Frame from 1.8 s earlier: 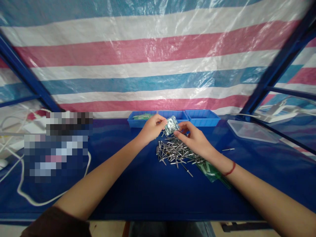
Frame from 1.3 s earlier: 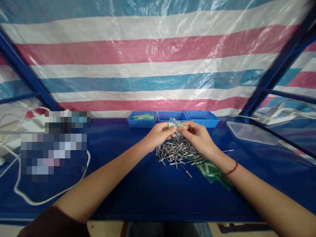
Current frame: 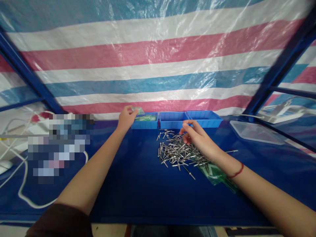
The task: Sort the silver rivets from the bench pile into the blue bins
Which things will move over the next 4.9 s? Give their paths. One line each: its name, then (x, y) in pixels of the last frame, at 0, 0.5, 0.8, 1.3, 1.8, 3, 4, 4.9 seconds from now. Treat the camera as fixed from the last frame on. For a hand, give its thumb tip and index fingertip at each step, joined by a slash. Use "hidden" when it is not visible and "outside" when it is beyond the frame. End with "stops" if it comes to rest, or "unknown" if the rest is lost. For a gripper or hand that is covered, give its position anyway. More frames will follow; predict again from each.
small green plastic packet: (138, 111) (145, 118) hidden hidden hidden hidden hidden hidden
small green plastic packet: (212, 173) (212, 173) (212, 173) (217, 170) (182, 127) (180, 127) (146, 118) hidden
small green plastic packet: (230, 184) (230, 184) (230, 184) (230, 184) (230, 184) (230, 184) (230, 184) (212, 151)
left hand: (138, 110)/(133, 107) (142, 119)/(142, 120) (161, 124)/(164, 126) (213, 176)/(213, 168) (180, 128)/(182, 129) (180, 129)/(178, 128) (145, 117)/(145, 116) (180, 166)/(181, 148)
right hand: (182, 124)/(183, 125) (183, 123)/(184, 125) (195, 116)/(198, 117) (194, 119)/(195, 117) (193, 116)/(189, 127) (179, 130)/(184, 134) (194, 118)/(193, 120) (207, 148)/(204, 146)

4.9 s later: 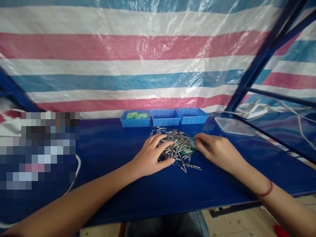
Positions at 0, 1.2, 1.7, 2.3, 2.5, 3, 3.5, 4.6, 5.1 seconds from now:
small green plastic packet: (201, 144) (167, 135) (162, 133) (145, 111) (142, 113) hidden hidden hidden hidden
small green plastic packet: hidden hidden hidden (186, 151) (186, 151) (186, 151) (188, 146) (179, 134) (175, 128)
left hand: (173, 160)/(173, 143) (158, 133)/(164, 135) (161, 134)/(162, 138) (143, 111)/(139, 107) (139, 110)/(138, 110) (169, 135)/(170, 132) (175, 153)/(177, 144) (173, 151)/(175, 143) (173, 143)/(168, 130)
right hand: (197, 142)/(193, 141) (171, 139)/(168, 138) (172, 135)/(169, 128) (174, 130)/(175, 124) (175, 130)/(175, 123) (184, 136)/(181, 139) (189, 151)/(183, 147) (182, 130)/(176, 130) (181, 124)/(178, 127)

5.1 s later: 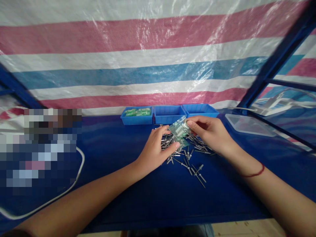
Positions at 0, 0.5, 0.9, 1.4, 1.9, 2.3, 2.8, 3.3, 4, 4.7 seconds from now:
small green plastic packet: (179, 128) (170, 131) (178, 137) (174, 131) (128, 106) (131, 111) hidden hidden hidden hidden
small green plastic packet: (183, 143) (183, 143) (183, 143) (183, 143) (183, 143) (183, 143) (183, 143) (178, 140) (177, 138) (179, 133)
left hand: (177, 144)/(172, 129) (172, 135)/(175, 142) (176, 135)/(176, 133) (173, 137)/(172, 133) (127, 109)/(122, 105) (128, 113)/(128, 106) (143, 118)/(144, 113) (176, 157)/(182, 146) (174, 154)/(176, 134) (174, 153)/(176, 134)
right hand: (186, 123)/(184, 126) (178, 136)/(177, 133) (186, 132)/(183, 136) (177, 136)/(177, 139) (179, 130)/(177, 123) (178, 130)/(176, 125) (185, 137)/(181, 138) (183, 144)/(176, 141) (182, 137)/(180, 139) (186, 129)/(184, 131)

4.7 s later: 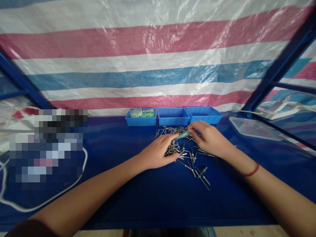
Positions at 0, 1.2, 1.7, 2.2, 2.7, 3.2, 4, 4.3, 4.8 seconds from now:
small green plastic packet: (183, 135) (180, 136) (175, 134) (142, 107) hidden hidden hidden hidden hidden
pile of silver rivets: (178, 147) (178, 147) (178, 147) (178, 147) (178, 147) (184, 143) (175, 141) (172, 146) (175, 146)
left hand: (178, 155)/(180, 136) (167, 126)/(178, 144) (176, 135)/(174, 133) (141, 104)/(140, 103) (166, 136)/(165, 125) (181, 161)/(178, 129) (185, 169)/(173, 133) (179, 160)/(168, 128) (177, 159)/(173, 133)
right hand: (189, 130)/(187, 133) (190, 137)/(181, 134) (182, 139)/(178, 136) (183, 137)/(181, 125) (210, 152)/(207, 125) (192, 162)/(186, 129) (179, 132)/(176, 130) (173, 135)/(170, 137) (188, 175)/(187, 139)

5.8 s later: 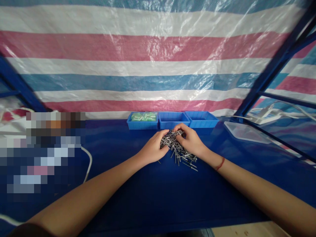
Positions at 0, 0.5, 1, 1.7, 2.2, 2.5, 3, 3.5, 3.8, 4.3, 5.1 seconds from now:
pile of silver rivets: (175, 144) (178, 144) (178, 145) (181, 147) stops
left hand: (165, 146)/(170, 131) (176, 151)/(175, 134) (167, 140)/(167, 135) (162, 141)/(168, 134) (165, 140)/(169, 135) (171, 138)/(172, 137) (172, 138)/(172, 138) (169, 137)/(172, 139) (168, 135)/(172, 132) (160, 139)/(170, 136) (152, 144)/(151, 145)
right hand: (179, 136)/(175, 133) (182, 140)/(176, 136) (176, 143)/(173, 143) (180, 141)/(176, 141) (176, 137)/(174, 138) (176, 135)/(175, 135) (175, 137)/(173, 137) (175, 140)/(173, 135) (179, 135)/(178, 136) (181, 124)/(179, 121) (180, 140)/(177, 143)

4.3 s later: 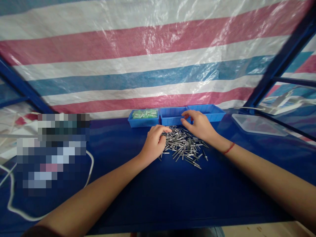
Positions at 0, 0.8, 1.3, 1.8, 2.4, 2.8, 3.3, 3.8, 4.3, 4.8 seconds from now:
silver rivet: hidden hidden hidden (171, 143) (169, 141) (169, 141) (169, 141) (177, 109) hidden hidden
silver rivet: hidden hidden hidden hidden (135, 142) (135, 142) (135, 142) (135, 142) (150, 139) (168, 140)
left hand: (160, 136)/(170, 133) (153, 142)/(152, 142) (150, 143)/(151, 146) (152, 139)/(153, 142) (167, 144)/(168, 142) (167, 145)/(167, 142) (166, 143)/(168, 143) (135, 139)/(137, 137) (152, 138)/(154, 138) (168, 144)/(170, 143)
right hand: (182, 120)/(181, 116) (180, 136)/(178, 140) (177, 142)/(175, 145) (175, 144)/(173, 148) (172, 143)/(170, 147) (171, 145)/(169, 149) (174, 146)/(169, 141) (179, 112)/(176, 110) (174, 140)/(172, 140) (170, 148)/(167, 152)

